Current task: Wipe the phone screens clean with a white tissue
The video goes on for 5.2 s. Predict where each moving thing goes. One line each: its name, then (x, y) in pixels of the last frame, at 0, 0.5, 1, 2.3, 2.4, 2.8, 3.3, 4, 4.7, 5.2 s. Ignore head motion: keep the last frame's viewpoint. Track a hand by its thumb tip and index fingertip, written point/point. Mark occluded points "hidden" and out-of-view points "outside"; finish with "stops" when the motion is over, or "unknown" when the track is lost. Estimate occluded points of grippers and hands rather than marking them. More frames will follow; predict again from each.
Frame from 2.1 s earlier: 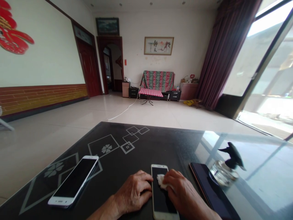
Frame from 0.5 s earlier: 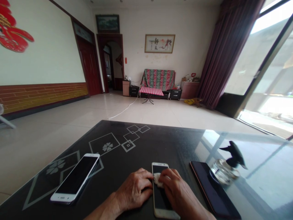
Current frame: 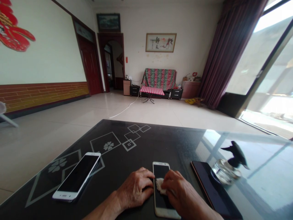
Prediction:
white tissue: (160, 185) (161, 182) (159, 174) (154, 170) (154, 168) (153, 164) (154, 174) (149, 164) (149, 165) (151, 178)
left hand: (153, 189)/(156, 191) (153, 189)/(158, 187) (155, 188)/(157, 190) (155, 189)/(154, 190) (155, 189)/(153, 192) (154, 190)/(152, 194) (155, 191)/(153, 193) (154, 191)/(150, 193) stops
right hand: (171, 191)/(164, 196) (169, 187)/(162, 191) (165, 178)/(159, 181) (160, 173)/(156, 178) (159, 170)/(155, 173) (159, 168)/(153, 166) (162, 176)/(155, 177) (155, 166)/(149, 167) (155, 167)/(149, 169) (157, 183)/(152, 185)

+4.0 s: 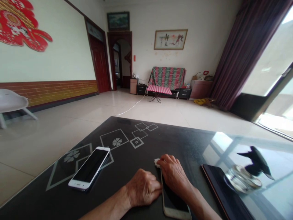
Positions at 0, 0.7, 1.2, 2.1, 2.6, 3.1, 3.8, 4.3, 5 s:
white tissue: (157, 163) (157, 164) (159, 177) (161, 166) (161, 179) (164, 165) (168, 178) (168, 169) (173, 180)
left hand: (162, 190)/(158, 191) (163, 190)/(159, 191) (162, 189)/(158, 192) (162, 193)/(152, 195) unknown
right hand: (163, 166)/(157, 166) (163, 166)/(157, 167) (166, 182)/(160, 184) (169, 173)/(161, 172) (167, 185)/(163, 187) (172, 171)/(164, 169) (176, 183)/(168, 182) (175, 173)/(168, 172) (181, 186)/(172, 184)

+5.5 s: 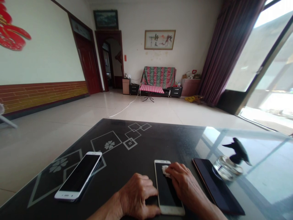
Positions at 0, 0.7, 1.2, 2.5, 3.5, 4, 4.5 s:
white tissue: (165, 170) (165, 174) (168, 187) (163, 194) (158, 193) (155, 186) (160, 205)
left hand: (160, 211)/(154, 199) (161, 212)/(154, 200) (158, 206)/(155, 198) (154, 199)/(153, 199) (148, 176)/(157, 174) (149, 177)/(157, 178) (149, 178)/(156, 179)
right hand: (173, 175)/(165, 174) (173, 179)/(164, 178) (177, 197)/(167, 193) (170, 202)/(162, 201) (168, 203)/(159, 200) (164, 194)/(156, 194) (168, 208)/(160, 209)

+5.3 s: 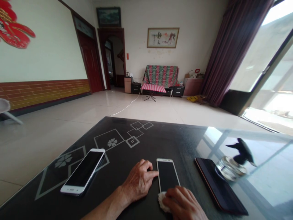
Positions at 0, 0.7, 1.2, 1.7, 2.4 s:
white tissue: (163, 200) (171, 185) (158, 201) (165, 201) (162, 195)
white and gold smartphone: (169, 184) (168, 184) (168, 184) (171, 182) (166, 179)
right hand: (173, 206)/(163, 205) (180, 194)/(170, 191) (167, 211)/(160, 211) (178, 213)/(166, 207) (174, 206)/(163, 200)

